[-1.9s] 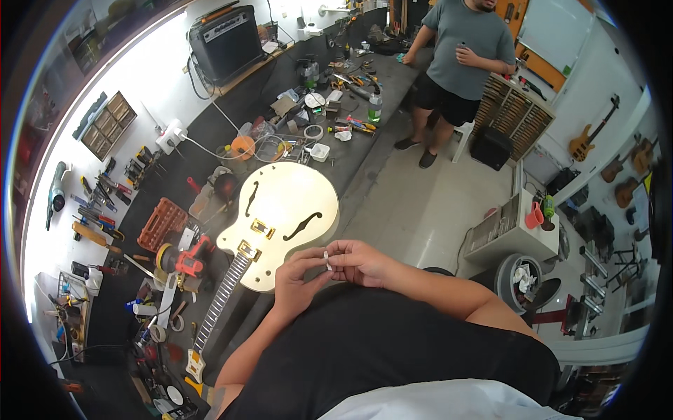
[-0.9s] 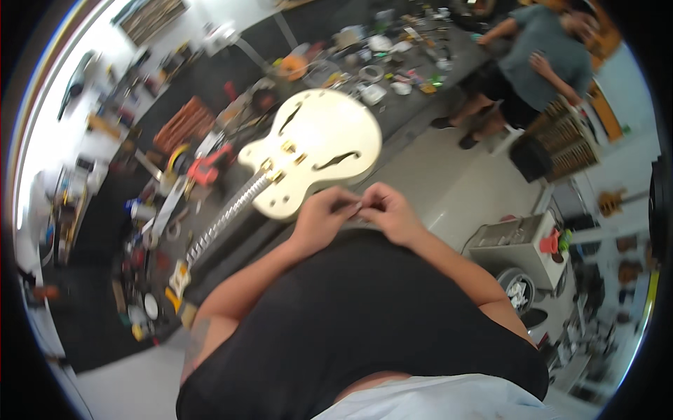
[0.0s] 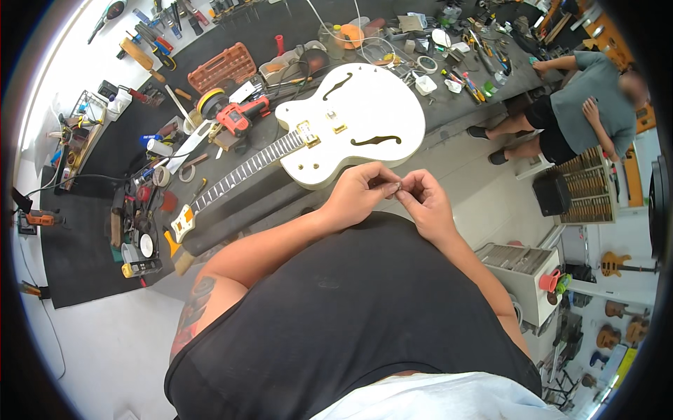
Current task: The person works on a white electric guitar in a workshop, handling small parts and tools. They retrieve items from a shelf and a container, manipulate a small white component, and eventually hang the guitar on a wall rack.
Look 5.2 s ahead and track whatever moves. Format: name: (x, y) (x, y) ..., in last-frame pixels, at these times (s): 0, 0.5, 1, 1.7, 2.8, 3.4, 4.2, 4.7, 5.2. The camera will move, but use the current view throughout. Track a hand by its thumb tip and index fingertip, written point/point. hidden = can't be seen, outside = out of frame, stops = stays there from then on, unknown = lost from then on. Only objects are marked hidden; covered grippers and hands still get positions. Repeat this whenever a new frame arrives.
small thin guitar part: (400, 186) (385, 173) (392, 185) (394, 185) (393, 179) (390, 174) (389, 170) (402, 170) (421, 175)
left hand: (397, 186)/(399, 184) (377, 169)/(378, 163) (385, 182)/(386, 177) (388, 182)/(390, 178) (386, 175)/(387, 172) (384, 176)/(385, 173) (384, 174)/(383, 171) (399, 168)/(398, 163) (413, 166)/(413, 164)
right hand: (400, 192)/(404, 187) (404, 191)/(402, 188) (399, 192)/(402, 181) (400, 195)/(405, 190) (400, 188)/(405, 183) (396, 189)/(399, 184) (393, 188)/(398, 182) (404, 184)/(408, 179) (419, 186)/(426, 179)

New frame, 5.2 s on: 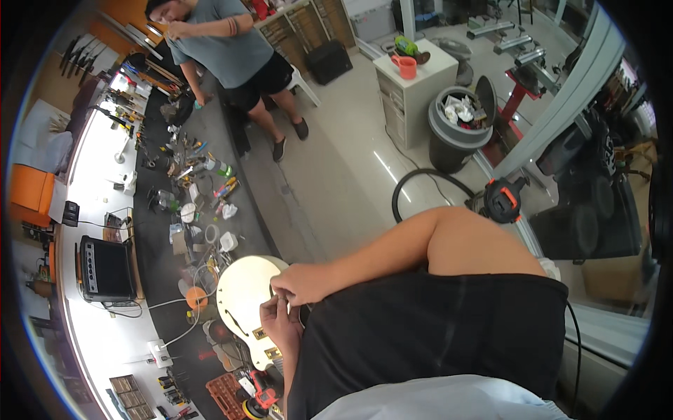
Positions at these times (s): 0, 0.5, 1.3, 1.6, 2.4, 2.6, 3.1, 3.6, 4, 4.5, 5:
small thin guitar part: (284, 295) (280, 320) (276, 357) (283, 389) outside outside outside (304, 416) stops
left hand: (279, 300)/(277, 299) (292, 298)/(292, 296) (273, 361)/(276, 359) (283, 393)/(283, 391) outside outside outside (302, 419)/(299, 416) stops
right hand: (292, 300)/(286, 293) (292, 301)/(288, 294) (281, 351)/(275, 350) (286, 388)/(282, 387) (198, 419)/(203, 419) (140, 406)/(146, 409) (127, 404)/(131, 405) (131, 406)/(136, 408) (130, 388)/(136, 392) (122, 367)/(125, 372) (123, 374)/(124, 374)

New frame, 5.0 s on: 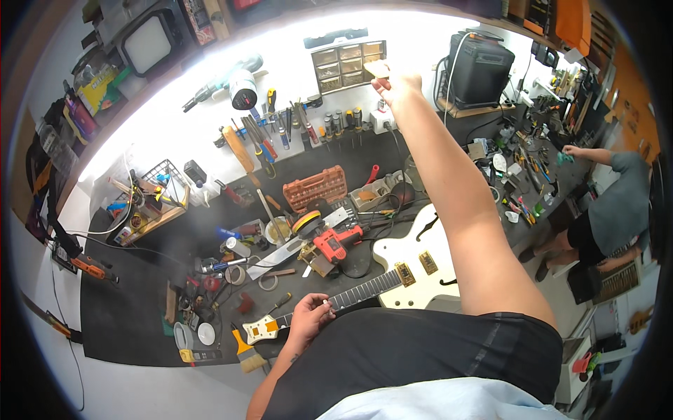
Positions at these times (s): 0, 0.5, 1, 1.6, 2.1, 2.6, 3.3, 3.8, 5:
small thin guitar part: (328, 304) (325, 305) (317, 310) (327, 288) (347, 280) (346, 277) hidden hidden hidden
clear plastic drawer of bone blanks: (376, 68) (382, 69) (385, 69) (353, 243) (355, 258) (354, 259) (351, 265) (353, 265) (353, 270)
left hand: (329, 305)/(327, 299) (324, 305)/(322, 299) (318, 308)/(316, 302) (325, 280)/(333, 276) (339, 260)/(357, 266) (342, 259)/(355, 265) (346, 268)/(349, 271) (345, 272)/(346, 274) (341, 267)/(348, 272)
right hand: (390, 65)/(385, 64) (396, 63)/(395, 65) (409, 57)/(404, 57) (377, 237)/(379, 239) (370, 270)/(374, 271) (369, 265)/(375, 269) (365, 272)/(371, 273) (369, 268)/(375, 272) (370, 267)/(376, 272)

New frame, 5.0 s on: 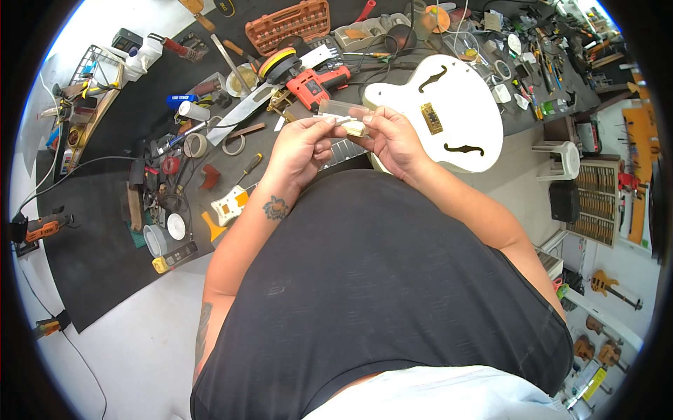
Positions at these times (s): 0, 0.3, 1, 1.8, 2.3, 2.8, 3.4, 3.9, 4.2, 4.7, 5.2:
small thin guitar part: hidden hidden hidden (282, 121) hidden hidden (356, 123) (357, 121) hidden hidden hidden
clear plastic drawer of bone blanks: (345, 119) (345, 120) (342, 122) (350, 116) (343, 114) (349, 112) (342, 124) (343, 125) (353, 107) outside hidden
left hand: (329, 114)/(338, 121) (324, 111)/(335, 121) (323, 122)/(323, 109) (297, 121)/(297, 115) (299, 144)/(301, 139) (310, 147)/(312, 141) (302, 145)/(308, 131) (281, 141)/(283, 123) (304, 165)/(308, 157) (314, 168)/(317, 161) (306, 178)/(306, 170)
right hand: (369, 115)/(377, 123) (368, 116)/(378, 122) (367, 119)/(376, 125) (379, 112)/(381, 117) (372, 114)/(378, 120) (375, 111)/(370, 114) (367, 118)/(371, 126) (368, 121)/(374, 126) (379, 104)/(380, 108) outside unknown

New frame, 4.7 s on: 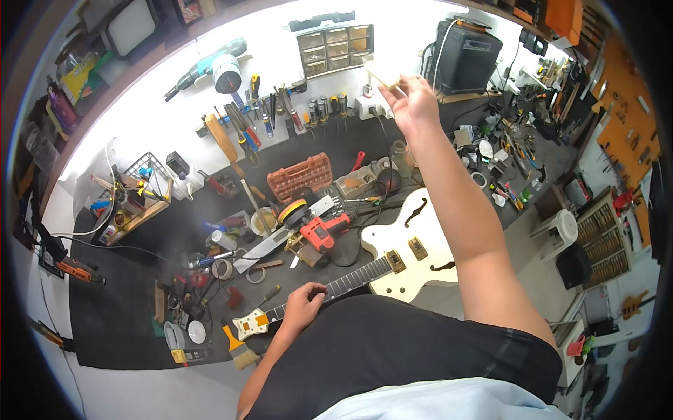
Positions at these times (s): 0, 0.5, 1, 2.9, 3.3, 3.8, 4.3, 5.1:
clear plastic drawer of bone blanks: (381, 75) (368, 51) (372, 52) (350, 49) (351, 55) hidden hidden hidden
left hand: (322, 295)/(325, 290) (316, 303)/(317, 297) (322, 302)/(321, 293) (320, 309)/(320, 302) (309, 321)/(307, 317) (304, 328)/(302, 324) (340, 328)/(335, 325) (410, 317)/(406, 313)
right hand: (408, 78)/(402, 78) (393, 44)/(385, 43) (384, 33)/(379, 37) (364, 49)/(363, 52) (372, 114)/(371, 113) (347, 292)/(349, 289) (391, 340)/(396, 345) (466, 356)/(467, 361)

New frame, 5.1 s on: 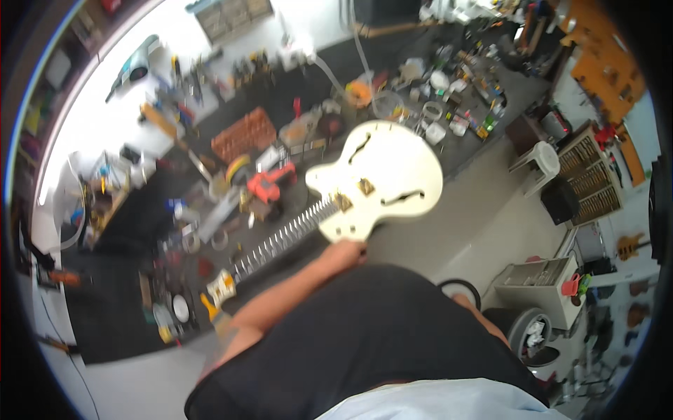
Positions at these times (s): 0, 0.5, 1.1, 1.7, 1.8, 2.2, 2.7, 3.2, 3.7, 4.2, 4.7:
small yellow container: (166, 334) (166, 334) (166, 334) (166, 334) (166, 334) (166, 334) (166, 334) (166, 334) (169, 330) (163, 301) (169, 272)
left hand: (365, 258)/(362, 254) (358, 273)/(353, 273) (305, 291)/(305, 289) (279, 301)/(276, 300) (272, 301)/(269, 301) (230, 294)/(220, 287) (223, 288)/(222, 283) (213, 294)/(205, 289) (179, 324)/(162, 329) (174, 297)/(156, 296) (182, 271)/(164, 266)
right hand: (446, 299)/(448, 305) (446, 286)/(448, 287) (425, 286)/(428, 289) (395, 308)/(400, 310) (394, 307)/(399, 308) (382, 298)/(388, 298) (380, 300)/(386, 300) (371, 295)/(377, 294) (244, 277)/(250, 274) (300, 280)/(306, 276) (397, 291)/(404, 290)

